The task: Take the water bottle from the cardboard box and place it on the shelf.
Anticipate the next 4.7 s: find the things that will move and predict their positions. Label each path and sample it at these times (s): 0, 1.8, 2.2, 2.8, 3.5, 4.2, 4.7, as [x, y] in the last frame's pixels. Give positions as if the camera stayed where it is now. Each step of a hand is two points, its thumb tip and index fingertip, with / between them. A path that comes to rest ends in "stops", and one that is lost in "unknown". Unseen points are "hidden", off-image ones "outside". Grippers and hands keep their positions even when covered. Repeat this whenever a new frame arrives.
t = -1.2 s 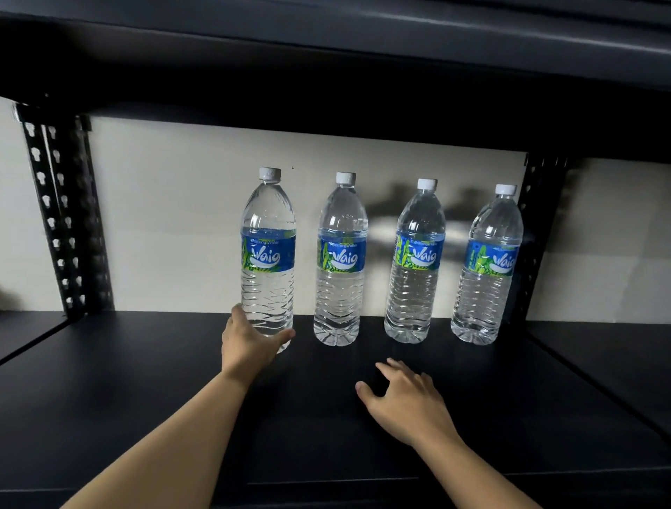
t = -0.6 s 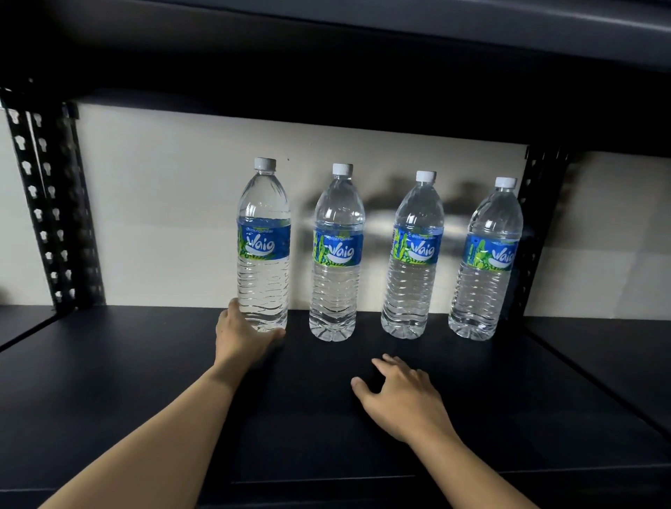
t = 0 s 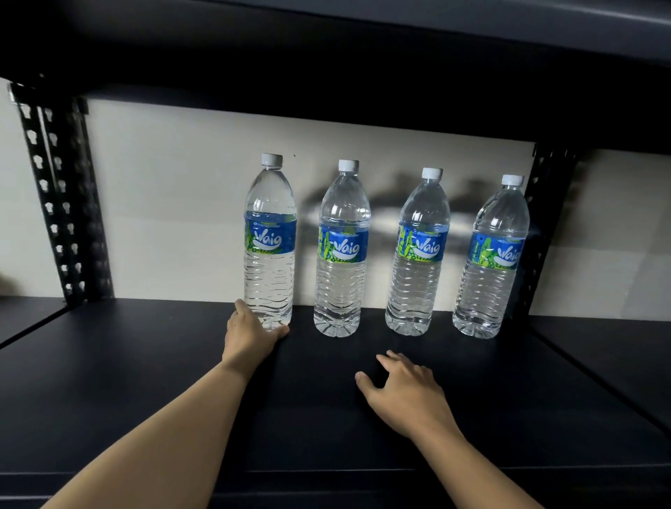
clear water bottle with blue label: [269, 245] hidden hidden hidden hidden [249, 243] [249, 243]
right hand: [359, 370]/[379, 348] outside outside outside outside outside outside

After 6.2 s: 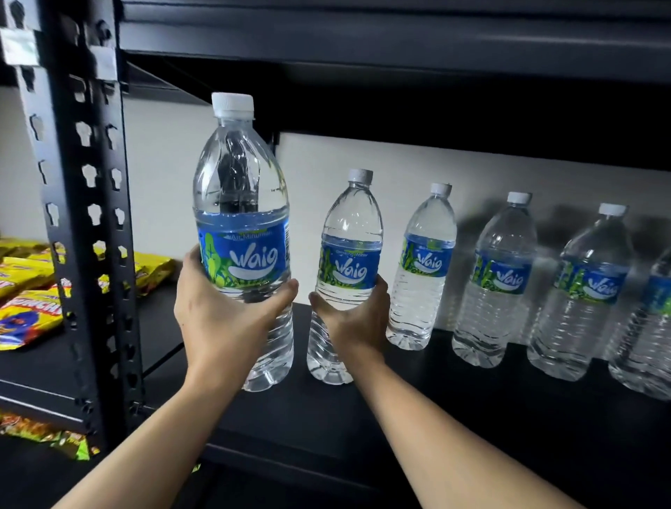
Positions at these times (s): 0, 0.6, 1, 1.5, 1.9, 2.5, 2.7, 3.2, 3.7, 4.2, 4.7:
clear water bottle with blue label: [346, 278] [350, 261] stops
clear water bottle with blue label: [245, 252] [233, 253] [243, 256] [260, 245] [273, 254] [270, 257] [272, 250] [278, 244] [277, 242] [277, 242] [280, 269]
left hand: [293, 281]/[221, 245] [280, 285]/[213, 249] [289, 286]/[227, 252] [298, 271]/[251, 239] [304, 277]/[266, 251] [298, 326]/[251, 302] [298, 311]/[263, 292] [297, 307]/[260, 301] [293, 317]/[264, 302] [291, 316]/[261, 303] [286, 339]/[268, 334]
right hand: [313, 299]/[364, 274] [323, 316]/[354, 307] [323, 309]/[356, 306] [340, 366]/[365, 345] [340, 365]/[365, 342] [342, 366]/[366, 344] [343, 364]/[364, 343] [345, 364]/[364, 348] [349, 363]/[365, 353] [348, 364]/[364, 353] [351, 365]/[367, 366]

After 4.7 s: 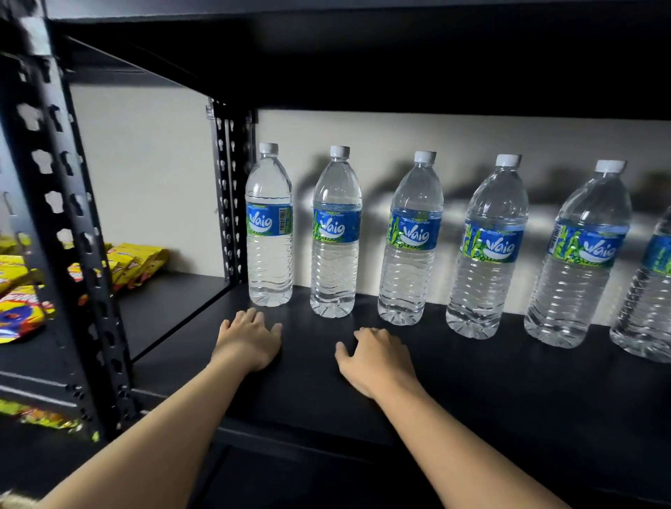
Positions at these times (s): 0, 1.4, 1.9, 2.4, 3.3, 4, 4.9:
clear water bottle with blue label: hidden outside outside outside outside [633, 312] outside
left hand: [277, 319]/[261, 315] outside outside outside outside outside/[558, 294] outside/[631, 270]
right hand: [340, 340]/[358, 341] outside outside outside outside outside outside

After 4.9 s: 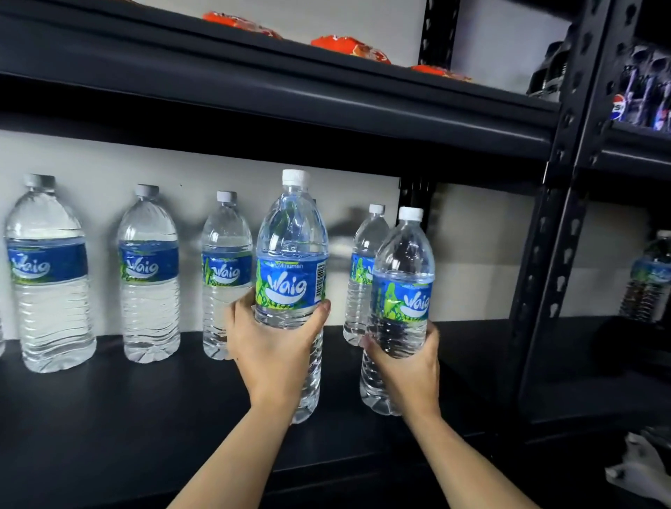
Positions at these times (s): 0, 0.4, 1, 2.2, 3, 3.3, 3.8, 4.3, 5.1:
clear water bottle with blue label: [398, 312] [399, 309] [383, 286] stops
clear water bottle with blue label: [289, 296] [295, 301] [302, 297] [318, 290] [315, 291] [313, 286] [314, 285] [314, 288] [279, 301]
left hand: [325, 301]/[268, 287] [329, 305]/[275, 292] [332, 303]/[278, 289] [341, 298]/[293, 287] [336, 359]/[295, 323] [333, 353]/[289, 319] [333, 365]/[294, 332] [333, 373]/[288, 358] outside
right hand: [362, 338]/[414, 319] [365, 388]/[400, 352] [351, 349]/[384, 341] [369, 369]/[399, 352] [367, 370]/[395, 352] [368, 366]/[395, 353] [370, 365]/[396, 353] [370, 366]/[400, 371] outside/[176, 490]

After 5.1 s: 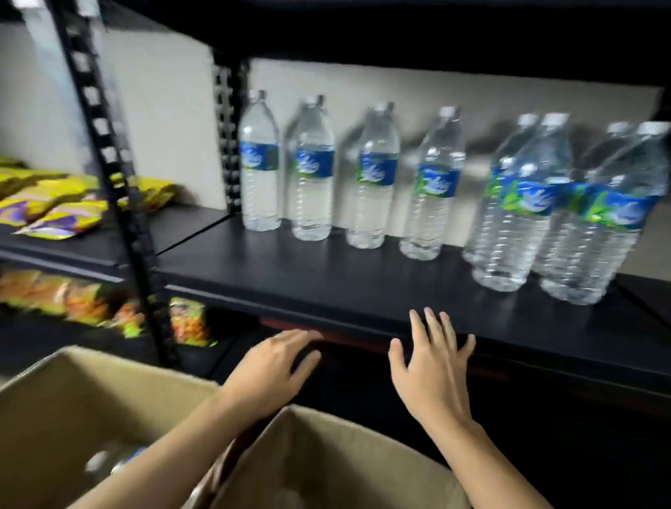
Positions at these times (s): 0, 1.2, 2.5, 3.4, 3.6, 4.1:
clear water bottle with blue label: hidden [162, 487] [157, 479] [194, 305] [257, 266] [404, 202]
clear water bottle with blue label: hidden outside outside [115, 338] [170, 282] [333, 196]
left hand: [323, 350]/[325, 332] outside outside [156, 319]/[102, 324] [213, 272]/[160, 268] [372, 196]/[309, 169]
right hand: [395, 342]/[412, 324] outside/[180, 447] [151, 499]/[173, 449] [166, 345]/[207, 304] [225, 310]/[273, 263] [374, 229]/[439, 196]

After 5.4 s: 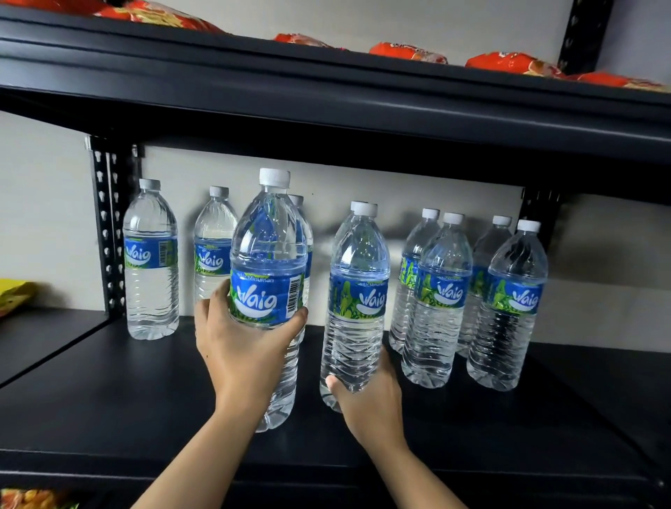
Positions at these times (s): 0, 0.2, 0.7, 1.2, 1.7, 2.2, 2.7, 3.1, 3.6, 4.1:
clear water bottle with blue label: [355, 306] [352, 302] [348, 294] stops
clear water bottle with blue label: [268, 302] [267, 302] [257, 302] [261, 303] [276, 286] [283, 298] [285, 292] stops
left hand: [302, 308]/[237, 274] [302, 306]/[235, 272] [291, 306]/[233, 278] [295, 310]/[236, 277] [306, 294]/[253, 265] [316, 324]/[263, 282] [312, 362]/[267, 333] [309, 367]/[267, 330] [299, 372]/[270, 342] [301, 372]/[269, 340]
right hand: [329, 379]/[375, 339] [327, 367]/[373, 341] [323, 350]/[365, 336] [320, 354]/[361, 338] [325, 370]/[354, 366] [323, 371]/[358, 364] [325, 372]/[362, 352] [325, 372]/[357, 356] [328, 373]/[357, 359] [329, 370]/[360, 354]

